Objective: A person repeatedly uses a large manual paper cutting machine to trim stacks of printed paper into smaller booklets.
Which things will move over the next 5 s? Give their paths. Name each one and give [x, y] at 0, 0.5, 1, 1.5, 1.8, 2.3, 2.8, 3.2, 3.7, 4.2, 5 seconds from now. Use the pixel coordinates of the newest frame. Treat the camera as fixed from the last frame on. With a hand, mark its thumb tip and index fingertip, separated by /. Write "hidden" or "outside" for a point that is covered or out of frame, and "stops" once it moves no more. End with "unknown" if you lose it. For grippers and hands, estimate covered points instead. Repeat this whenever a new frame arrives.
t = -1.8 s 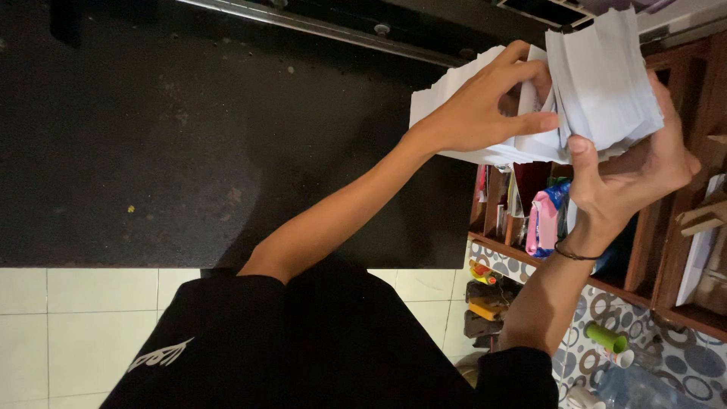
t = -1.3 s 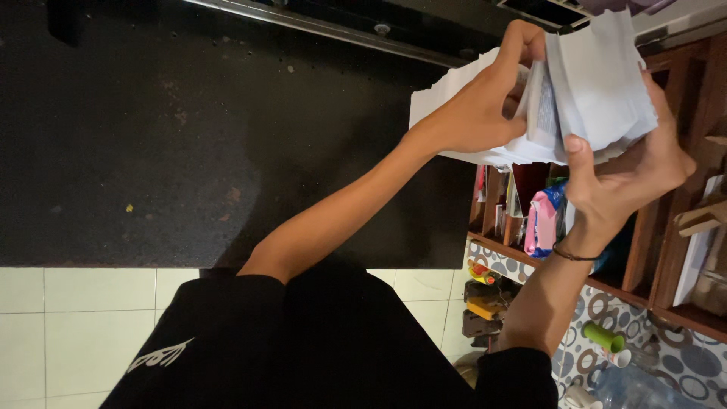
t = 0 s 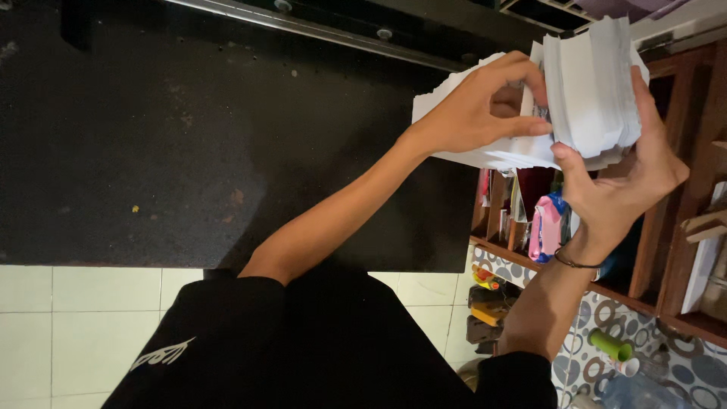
thick stack of printed pages: [591, 91] [589, 88] [597, 82] [603, 81] [603, 81] [591, 80] [573, 88] [571, 87] [584, 85] [572, 86] hidden
left hand: [551, 133]/[543, 114] [554, 141]/[537, 114] [546, 149]/[542, 111] [539, 149]/[545, 110] [530, 142]/[544, 108] [551, 101]/[534, 105] [523, 108]/[516, 107] [530, 107]/[518, 105] [532, 105]/[531, 90] [529, 100]/[525, 88] [516, 115]/[527, 63]
right hand: [554, 150]/[634, 83] [560, 148]/[632, 82] [573, 143]/[637, 84] [577, 144]/[645, 83] [576, 143]/[645, 83] [565, 144]/[629, 78] [535, 135]/[614, 90] [538, 134]/[616, 91] [546, 147]/[628, 97] [556, 129]/[616, 85] unknown

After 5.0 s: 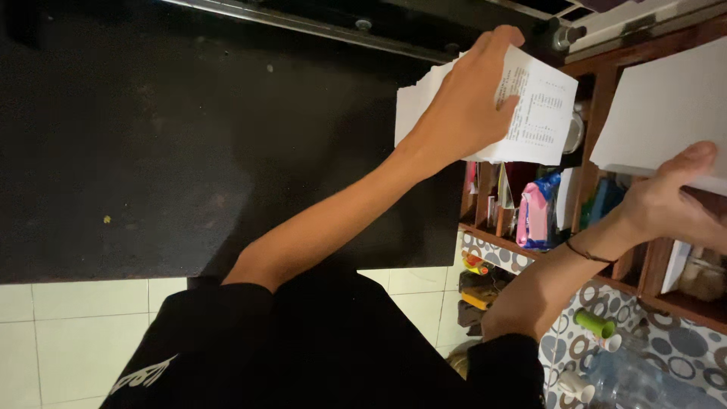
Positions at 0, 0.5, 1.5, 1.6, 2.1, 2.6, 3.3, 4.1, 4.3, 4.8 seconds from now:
thick stack of printed pages: hidden hidden [650, 96] [652, 97] [641, 86] [658, 90] [659, 213] [196, 123] [163, 152] [150, 154]
cover sheets with black logo: hidden hidden hidden hidden [569, 93] [519, 94] [501, 99] [501, 99] [501, 99] hidden
left hand: [511, 106]/[522, 51] [527, 110]/[538, 56] [593, 171]/[592, 151] [591, 165]/[589, 151] [554, 129]/[543, 107] [500, 124]/[519, 97] [495, 291]/[527, 213] [231, 209]/[199, 140] [167, 219]/[141, 115] [112, 204]/[106, 114]

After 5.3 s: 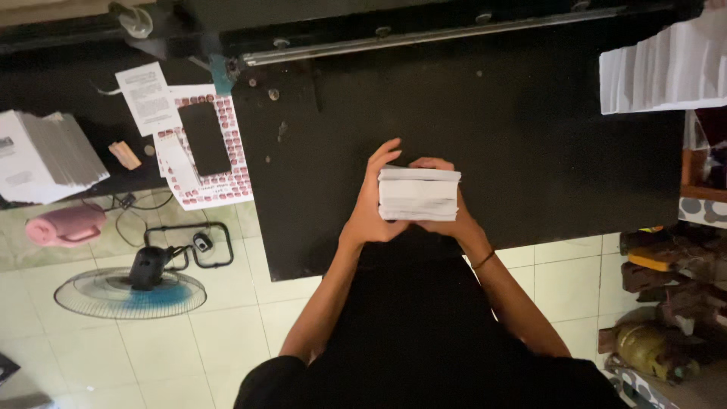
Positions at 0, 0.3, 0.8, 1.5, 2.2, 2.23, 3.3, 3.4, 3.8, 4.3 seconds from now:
thick stack of printed pages: [419, 193] [428, 173] [439, 168] [439, 166] [437, 162] [437, 164] [433, 161] stops
left hand: [419, 218]/[401, 156] [432, 209]/[400, 162] [419, 189]/[400, 163] [397, 171]/[384, 145] [431, 220]/[403, 191] [427, 218]/[403, 192] [423, 166]/[427, 159] [422, 167]/[424, 158] [421, 156]/[419, 145] [422, 161]/[422, 149]
right hand: [407, 224]/[429, 174] [424, 220]/[438, 186] [437, 192]/[473, 169] [451, 161]/[462, 117] [451, 193]/[465, 183] [451, 192]/[464, 184] [451, 159]/[450, 160] [449, 158]/[448, 158] [442, 148]/[456, 140] [446, 148]/[440, 117]

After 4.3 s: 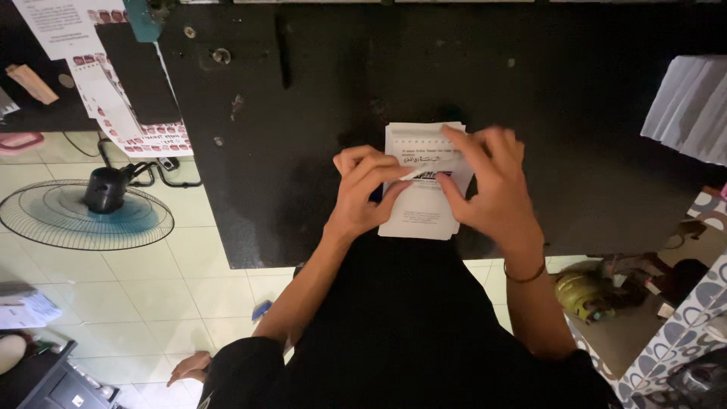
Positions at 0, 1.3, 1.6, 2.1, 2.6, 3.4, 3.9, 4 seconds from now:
thick stack of printed pages: [424, 181] [426, 172] [424, 172] [424, 161] [428, 172] stops
hole-punched bundle of pages: hidden hidden hidden [432, 200] [439, 231] [389, 268] [394, 279] [389, 280]
left hand: [411, 187]/[413, 177] [412, 186]/[407, 183] [411, 187]/[411, 185] [414, 186]/[412, 182] [415, 235]/[405, 208] [381, 269]/[402, 192] [369, 289]/[373, 217] [345, 288]/[369, 218]
right hand: [444, 177]/[444, 143] [439, 185]/[442, 184] [431, 183]/[453, 168] [428, 196]/[467, 160] [447, 243]/[462, 240] [355, 352]/[366, 320] [399, 376]/[425, 304] [402, 393]/[432, 306]

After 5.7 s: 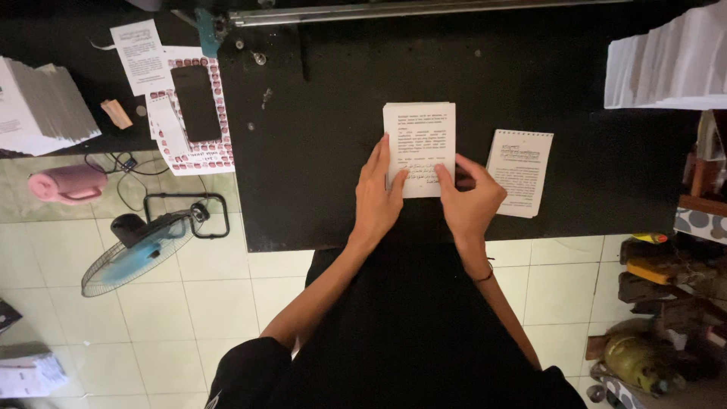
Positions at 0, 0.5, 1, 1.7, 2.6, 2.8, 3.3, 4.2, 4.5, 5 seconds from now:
thick stack of printed pages: [419, 149] [419, 134] [419, 134] [419, 134] [419, 134] [419, 134] [419, 134] [419, 134] [419, 148] [422, 131]
thin bundle of printed pages: hidden [412, 153] [426, 171] [425, 155] [402, 181] [375, 196] [372, 197] [432, 191] [473, 181] [430, 191]
left hand: [405, 177]/[386, 142] [407, 180]/[377, 136] [414, 170]/[403, 148] [409, 161]/[387, 132] [393, 192]/[376, 170] [376, 207]/[362, 201] [346, 200]/[354, 201] [389, 149]/[403, 165] [398, 134]/[404, 133] [430, 201]/[408, 163]
right hand: [440, 173]/[456, 160] [435, 180]/[446, 177] [433, 186]/[450, 166] [439, 167]/[459, 155] [412, 200]/[423, 178] [389, 211]/[394, 197] [385, 212]/[398, 203] [462, 181]/[480, 180] [506, 173]/[518, 170] [444, 196]/[469, 173]

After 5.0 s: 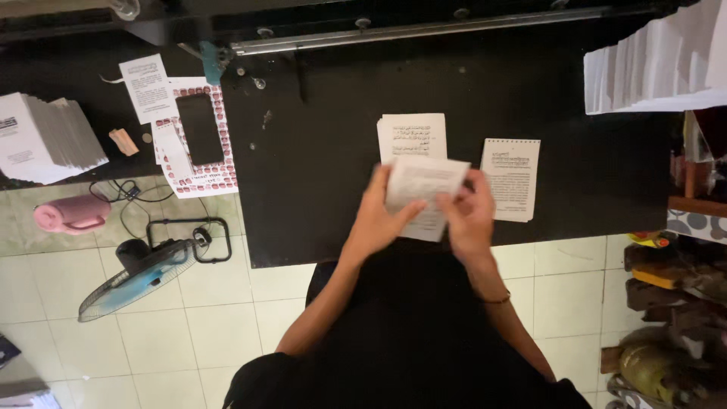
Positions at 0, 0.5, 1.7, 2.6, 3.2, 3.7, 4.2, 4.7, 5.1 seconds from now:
thick stack of printed pages: [413, 141] [419, 148] [455, 132] stops
thin bundle of printed pages: [425, 198] [390, 190] [390, 174] [323, 91] [323, 79] stops
left hand: [425, 206]/[402, 172] [386, 183]/[385, 186] [380, 185]/[380, 176] [325, 147]/[312, 123] [317, 125]/[319, 124] [322, 123]/[322, 123] [324, 123]/[322, 123] [319, 125]/[318, 123] [316, 125]/[316, 125]
right hand: [438, 201]/[461, 178] [423, 184]/[441, 170] [391, 197]/[406, 167] [343, 114]/[358, 91] [348, 104]/[362, 78] [351, 105]/[361, 74] stops

